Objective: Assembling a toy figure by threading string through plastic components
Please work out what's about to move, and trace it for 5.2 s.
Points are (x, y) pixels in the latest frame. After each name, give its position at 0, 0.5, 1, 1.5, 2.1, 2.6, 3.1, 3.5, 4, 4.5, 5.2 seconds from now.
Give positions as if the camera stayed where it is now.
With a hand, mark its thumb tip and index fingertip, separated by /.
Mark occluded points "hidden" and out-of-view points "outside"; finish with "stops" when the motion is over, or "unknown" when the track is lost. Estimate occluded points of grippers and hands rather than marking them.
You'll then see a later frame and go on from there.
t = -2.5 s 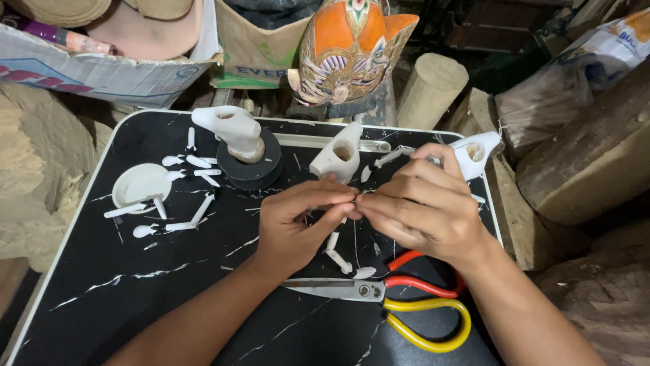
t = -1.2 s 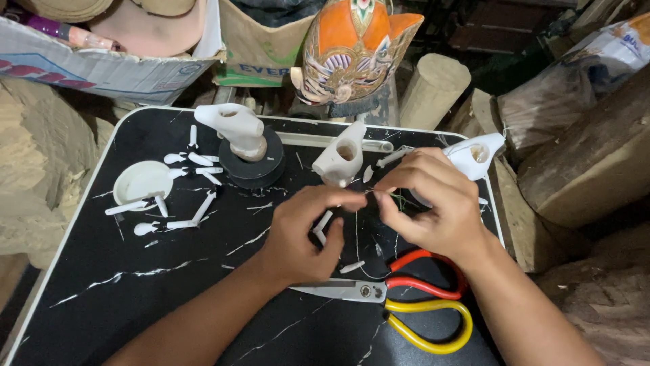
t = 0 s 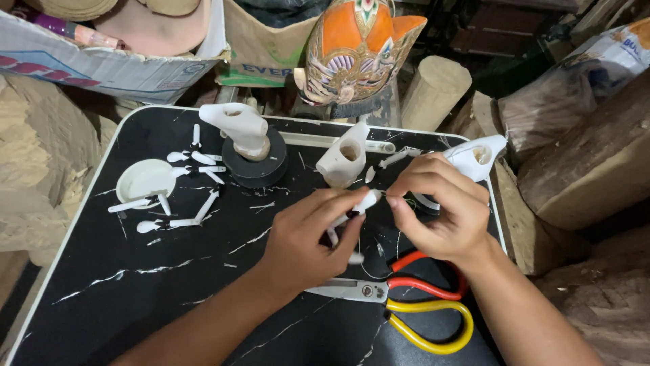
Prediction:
thin green threading wire: (398, 197) (390, 197) (396, 199) (396, 199) (399, 205) (403, 202) (400, 202) (390, 198) (396, 200) (385, 220) (378, 231)
left hand: (362, 214)/(369, 190) (357, 206)/(357, 186) (358, 206)/(357, 185) (361, 207)/(358, 185) (365, 206)/(364, 186) (360, 203)/(362, 187) (354, 200)/(352, 183) (356, 201)/(356, 185) (359, 199)/(358, 183) (363, 207)/(364, 188) (370, 218)/(368, 199)
right hand: (389, 195)/(390, 193) (381, 192)/(384, 193) (379, 195)/(381, 195) (378, 195)/(379, 196) (373, 194)/(373, 196) (363, 198)/(370, 186) (368, 198)/(374, 197) (366, 202)/(373, 182) (369, 196)/(377, 189) (372, 202)/(382, 178) (364, 217)/(374, 197)

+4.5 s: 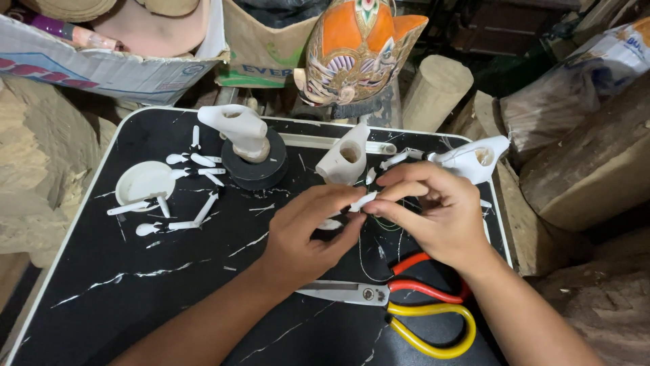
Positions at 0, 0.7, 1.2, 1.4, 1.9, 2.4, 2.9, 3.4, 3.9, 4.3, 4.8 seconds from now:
white jointed puppet arm: (348, 211) (344, 221) (331, 213) (324, 209) (324, 210) (325, 213) (339, 209) (358, 211) (365, 216) (388, 216) (382, 215)
white puppet torso with wooden base: (344, 159) (344, 159) (344, 159) (344, 159) (347, 158) (342, 158) (342, 162) (342, 162) (342, 162) (346, 167) (340, 243)
thin green threading wire: (386, 223) (379, 234) (374, 226) (353, 218) (356, 217) (358, 211) (357, 232) (389, 226) (408, 204) (418, 198) (408, 203)
left hand: (364, 210)/(365, 191) (370, 221)/(369, 201) (360, 213)/(355, 190) (350, 205)/(344, 187) (354, 204)/(346, 185) (355, 206)/(346, 185) (359, 209)/(353, 187) (350, 211)/(361, 192) (305, 184)/(318, 145) (338, 189)/(347, 165) (348, 212)/(360, 199)
right hand: (373, 204)/(383, 180) (365, 220)/(375, 200) (384, 190)/(370, 166) (351, 202)/(353, 158) (350, 211)/(356, 161) (344, 231)/(351, 153) (350, 212)/(355, 179) (366, 200)/(370, 177) (384, 194)/(374, 174) (399, 189)/(385, 171) (387, 195)/(374, 179)

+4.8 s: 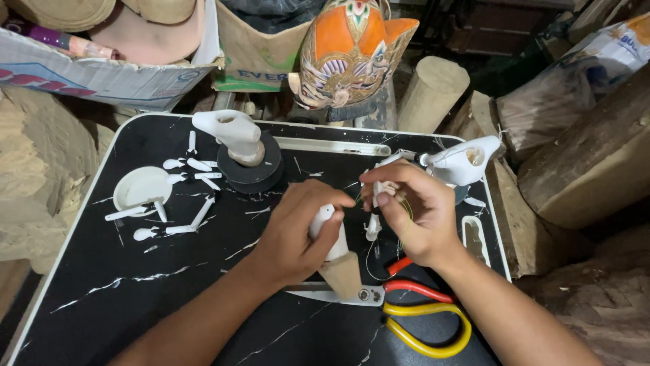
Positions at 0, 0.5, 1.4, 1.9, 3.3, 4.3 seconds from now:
white jointed puppet arm: (375, 216) (370, 222) (366, 229) (371, 227) stops
white puppet torso with wooden base: (333, 244) (331, 242) (330, 241) (334, 238) (335, 231) (335, 230)
thin green threading wire: (400, 203) (388, 208) stops
left hand: (341, 213)/(353, 200) (348, 206)/(349, 203) (345, 203)/(344, 206) (335, 217)/(340, 196) stops
right hand: (379, 195)/(366, 180) (367, 201)/(356, 187) (353, 204)/(351, 194) (357, 196)/(357, 200) stops

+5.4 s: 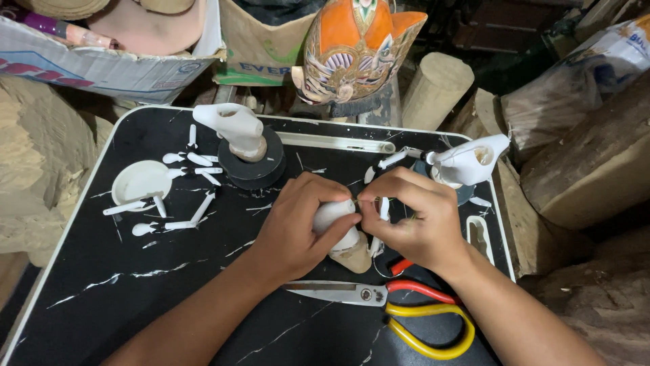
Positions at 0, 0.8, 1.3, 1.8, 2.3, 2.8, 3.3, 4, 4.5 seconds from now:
white jointed puppet arm: (381, 224) (377, 216) (371, 224) (367, 214) (366, 213) stops
white puppet torso with wooden base: (340, 230) (337, 224) (336, 221) stops
thin green threading wire: (398, 211) (400, 195) (401, 201) (399, 203) stops
left hand: (353, 217)/(347, 197) (358, 213)/(350, 194) (352, 206)/(345, 191) (351, 204)/(345, 185) (356, 208)/(347, 186) (349, 201)/(346, 186) (355, 206)/(355, 186) (353, 206)/(352, 186) (352, 207)/(352, 190)
right hand: (359, 194)/(361, 199) (365, 202)/(373, 161) (357, 214)/(366, 182) (365, 206)/(367, 175) (357, 208)/(363, 188) (361, 205)/(360, 180) (360, 199)/(362, 193) stops

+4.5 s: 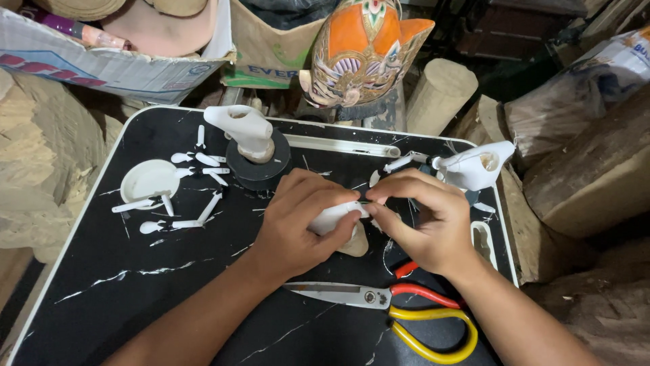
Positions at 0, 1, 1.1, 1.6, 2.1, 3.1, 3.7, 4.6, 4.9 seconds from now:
white jointed puppet arm: (368, 215) (360, 206) (356, 202) (348, 192) stops
white puppet torso with wooden base: (338, 222) (320, 213) (315, 211) (308, 203) stops
thin green threading wire: (400, 209) (370, 206) (373, 205) (357, 189) (352, 187) (349, 186) stops
length of white string: (385, 256) (385, 256) (385, 256) (385, 256) (363, 236) (351, 244) (362, 241) (342, 233) (346, 233)
left hand: (358, 210)/(358, 194) (339, 200)/(339, 188) (333, 197)/(332, 185) (318, 184)/(318, 173) stops
right hand: (366, 204)/(370, 197) (404, 202)/(387, 201) (395, 211)/(383, 209) (387, 201)/(384, 190) (387, 202)/(387, 199) (379, 188)/(381, 180) (372, 191)/(363, 192) (377, 197)/(374, 219) (383, 199)/(366, 197)

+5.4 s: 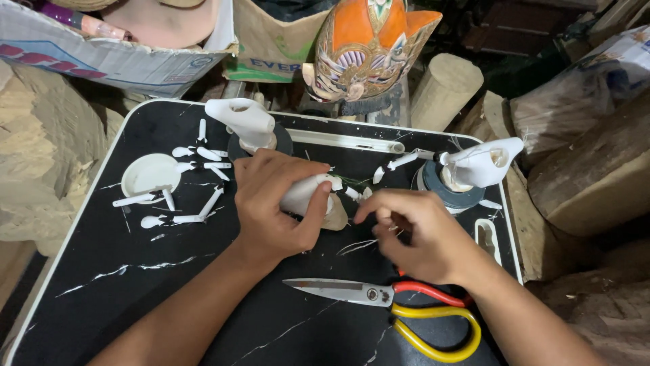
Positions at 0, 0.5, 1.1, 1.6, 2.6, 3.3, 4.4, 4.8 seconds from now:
length of white string: (355, 246) (339, 261) (356, 253) (383, 239) (366, 215) (376, 213) (373, 212) (369, 211)
right hand: (377, 231)/(360, 222) (350, 276)/(350, 276) (371, 297)/(397, 294) (400, 229)/(389, 234) (392, 213)/(382, 204) (391, 186)/(386, 174) (385, 181)/(374, 186) (382, 184)/(370, 192)

